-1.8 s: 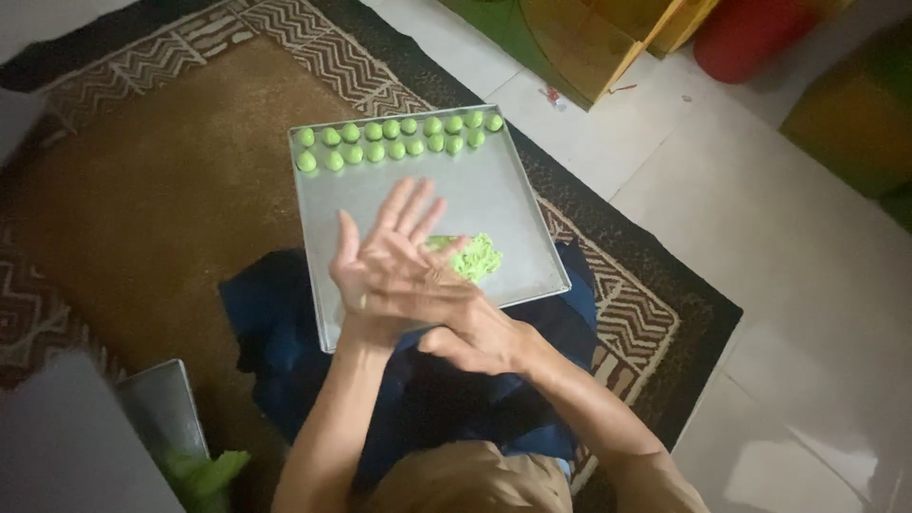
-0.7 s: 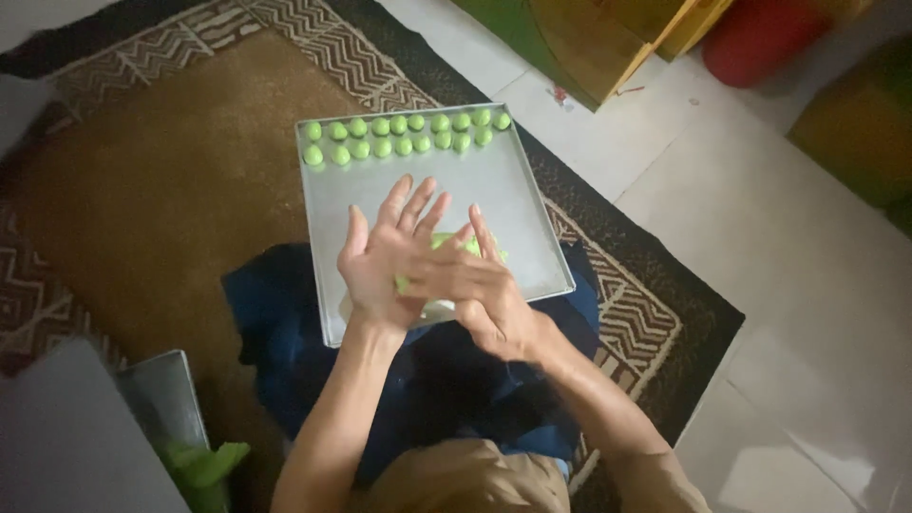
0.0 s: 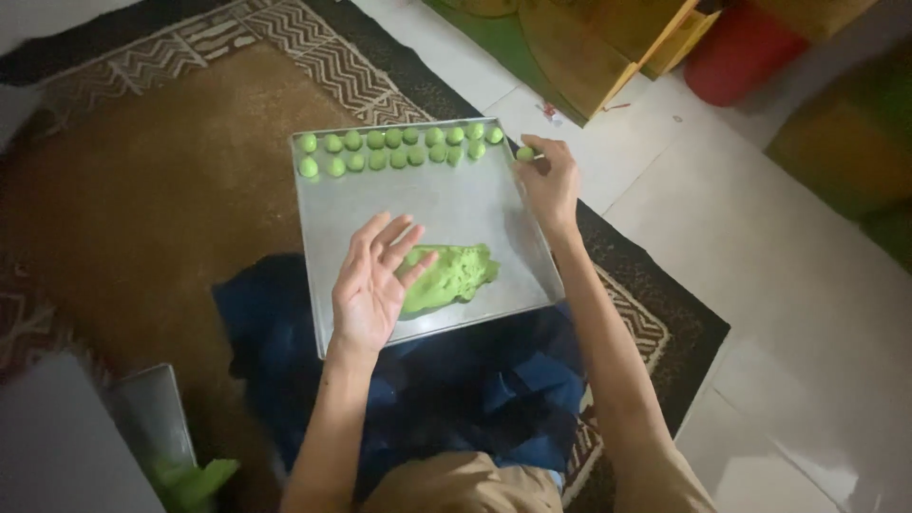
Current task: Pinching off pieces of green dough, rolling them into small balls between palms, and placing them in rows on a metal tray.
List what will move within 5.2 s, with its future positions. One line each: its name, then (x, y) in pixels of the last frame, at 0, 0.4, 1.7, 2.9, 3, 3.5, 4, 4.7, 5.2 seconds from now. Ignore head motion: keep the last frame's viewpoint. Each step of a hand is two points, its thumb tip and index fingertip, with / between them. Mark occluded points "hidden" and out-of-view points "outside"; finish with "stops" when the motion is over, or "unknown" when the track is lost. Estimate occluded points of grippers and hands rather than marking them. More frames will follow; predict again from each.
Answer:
small green dough ball: (524, 154) hidden (494, 147) stops
small green dough ball: hidden hidden hidden (524, 256) (514, 251) (430, 252) (426, 264) (434, 263) (431, 275)
left hand: (365, 238)/(386, 211) (370, 244)/(383, 217) (370, 238)/(380, 212) (371, 238)/(376, 214) (377, 238)/(381, 214) (429, 263)/(432, 238) (406, 268)/(430, 240) (412, 272)/(431, 234) (420, 269)/(441, 253)
right hand: (517, 168)/(522, 138) (505, 147)/(498, 136) (458, 296)/(458, 236) (512, 271)/(517, 254) (503, 282)/(509, 244) (427, 272)/(442, 257) (423, 276)/(426, 253) (434, 268)/(430, 250) (429, 286)/(429, 270)

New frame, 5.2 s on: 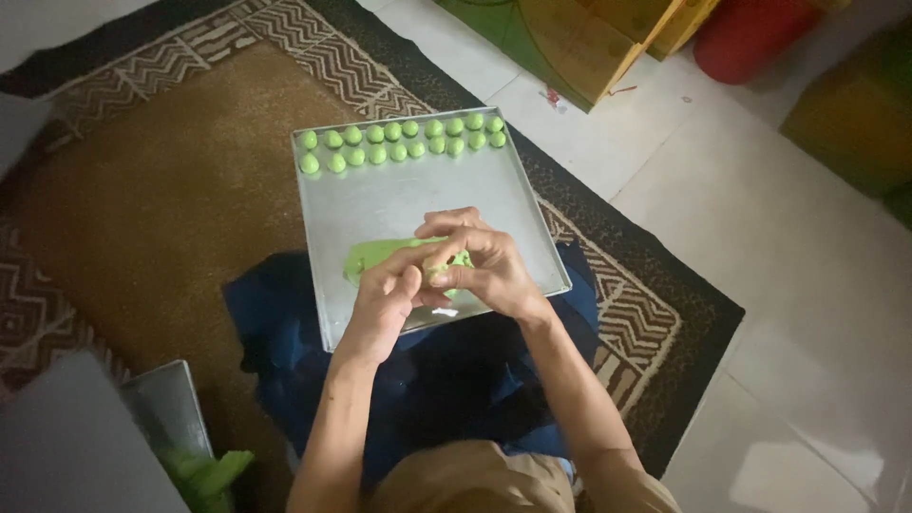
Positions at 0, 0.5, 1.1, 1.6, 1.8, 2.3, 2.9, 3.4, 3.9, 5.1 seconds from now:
small green dough ball: (432, 271) (429, 280) (399, 258) hidden hidden hidden hidden hidden (380, 303) (311, 177)
left hand: (421, 265)/(442, 248) (436, 270)/(442, 271) (392, 256)/(387, 219) (331, 241)/(385, 200) (285, 248)/(363, 197) (288, 235)/(355, 183) (311, 242)/(376, 198) (322, 237)/(387, 195) (311, 242)/(368, 202) (378, 276)/(389, 253)
right hand: (430, 281)/(429, 265) (447, 251)/(448, 258) (425, 260)/(432, 199) (367, 414)/(319, 332) (383, 334)/(367, 240) (393, 356)/(368, 273) (394, 337)/(371, 276) (385, 390)/(343, 328) (421, 354)/(383, 308) (322, 194)/(301, 166)

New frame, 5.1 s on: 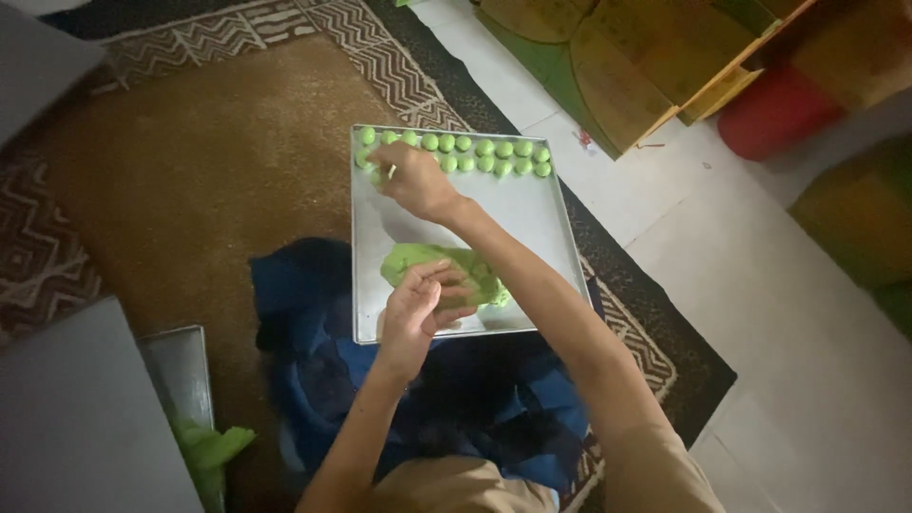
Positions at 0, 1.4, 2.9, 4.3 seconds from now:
small green dough ball: (378, 174) (395, 178) stops
left hand: (435, 283)/(444, 261) (442, 282)/(448, 258) (495, 261)/(491, 230) (496, 261)/(492, 234)
right hand: (382, 191)/(370, 161) (466, 236)/(461, 219) (514, 267)/(511, 257) (520, 273)/(522, 261)

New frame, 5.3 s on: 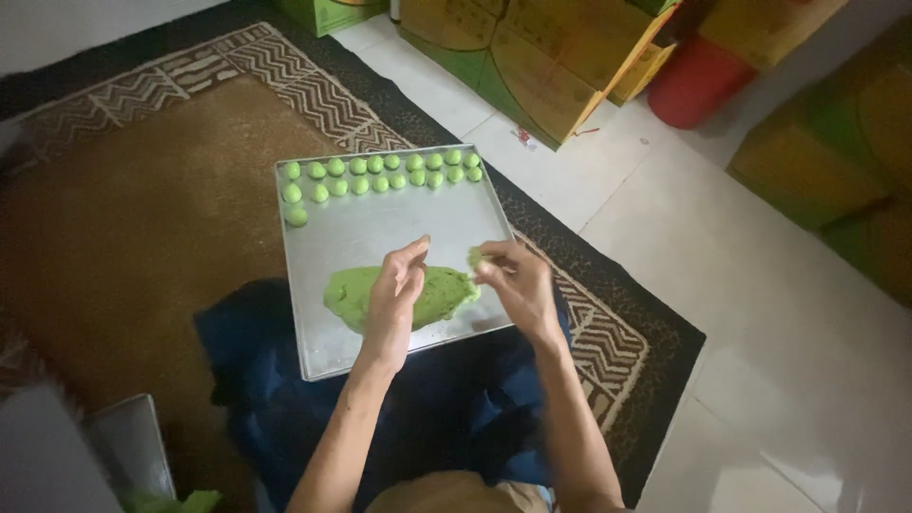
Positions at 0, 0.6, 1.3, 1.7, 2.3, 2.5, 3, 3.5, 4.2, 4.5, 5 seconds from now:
small green dough ball: (477, 258) (413, 289) (396, 288) (387, 288) (375, 304) (371, 309) (373, 307) (375, 304) (393, 198) (323, 201) (316, 204)
left hand: (422, 266)/(425, 244) (363, 243)/(413, 213) (325, 248)/(384, 209) (303, 248)/(366, 205) (333, 247)/(402, 211) (310, 241)/(360, 198) (321, 248)/(386, 211) (315, 238)/(368, 208) (355, 276)/(383, 249) (358, 288)/(372, 261) (366, 289)/(375, 262)
right hand: (474, 267)/(477, 249) (402, 305)/(415, 287) (398, 346)/(374, 267) (392, 345)/(378, 264) (393, 359)/(354, 290) (415, 362)/(363, 324) (388, 351)/(361, 294) (427, 323)/(372, 301) (374, 220)/(366, 189) (318, 218)/(302, 181) (315, 197)/(289, 191)

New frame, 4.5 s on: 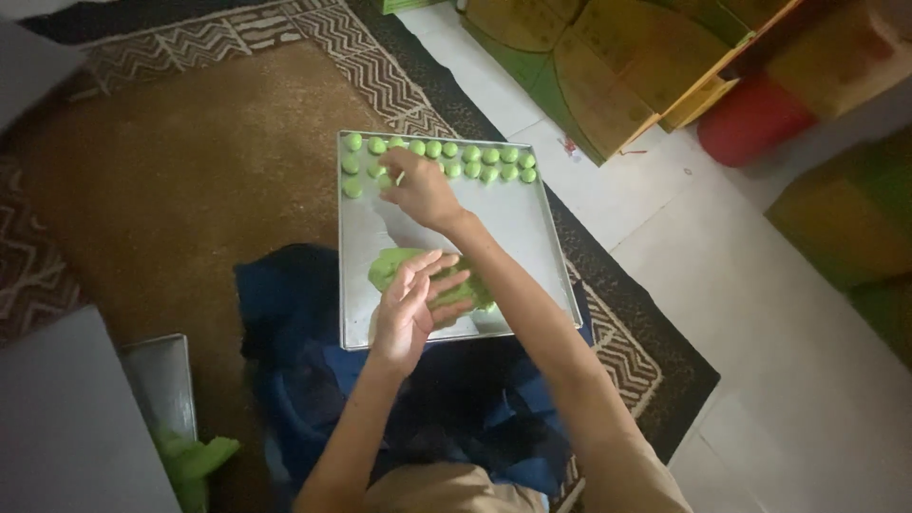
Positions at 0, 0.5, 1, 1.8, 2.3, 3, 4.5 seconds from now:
left hand: (425, 274)/(437, 250) (430, 276)/(440, 251) (431, 278)/(442, 253) (474, 286)/(475, 255) (500, 267)/(500, 237) (486, 261)/(491, 235) (436, 260)/(483, 228)
right hand: (384, 197)/(377, 158) (388, 177)/(365, 167) (408, 180)/(384, 152) (512, 296)/(512, 276) (534, 289)/(534, 281) (533, 284)/(538, 267) (458, 390)/(433, 307)

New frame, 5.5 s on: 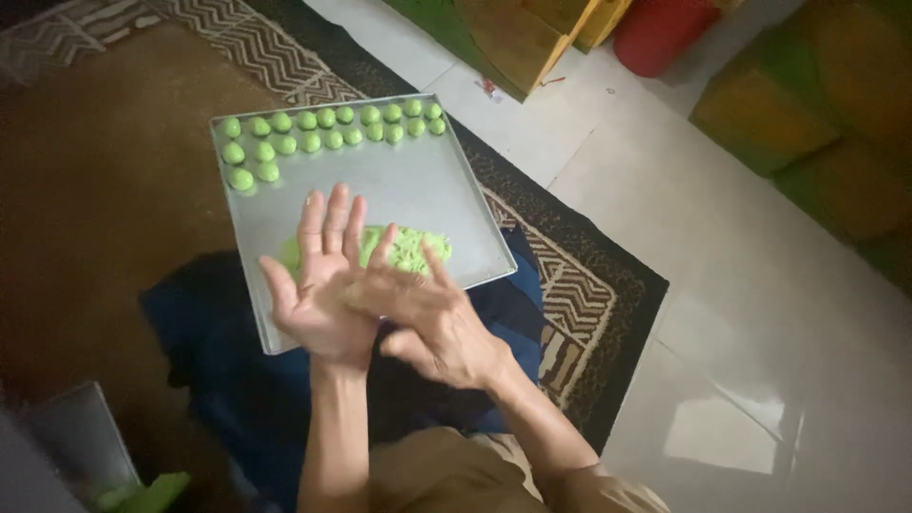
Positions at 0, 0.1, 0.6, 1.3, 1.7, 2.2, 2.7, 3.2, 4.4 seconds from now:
small green dough ball: (352, 292) (352, 292) (354, 293) (356, 294) (359, 304) (362, 303) (365, 302) hidden (371, 259)
left hand: (266, 258)/(320, 193) (278, 252)/(326, 192) (289, 262)/(349, 202) (275, 264)/(337, 203) (272, 259)/(332, 199) (286, 257)/(349, 201) (264, 259)/(317, 202) (286, 260)/(342, 207) (346, 251)/(356, 227)
right hand: (387, 357)/(347, 294) (383, 389)/(321, 328) (373, 345)/(345, 278) (397, 334)/(355, 280) (405, 342)/(361, 302) (389, 357)/(340, 313) (415, 341)/(370, 297) (392, 343)/(346, 310) (405, 260)/(406, 208)

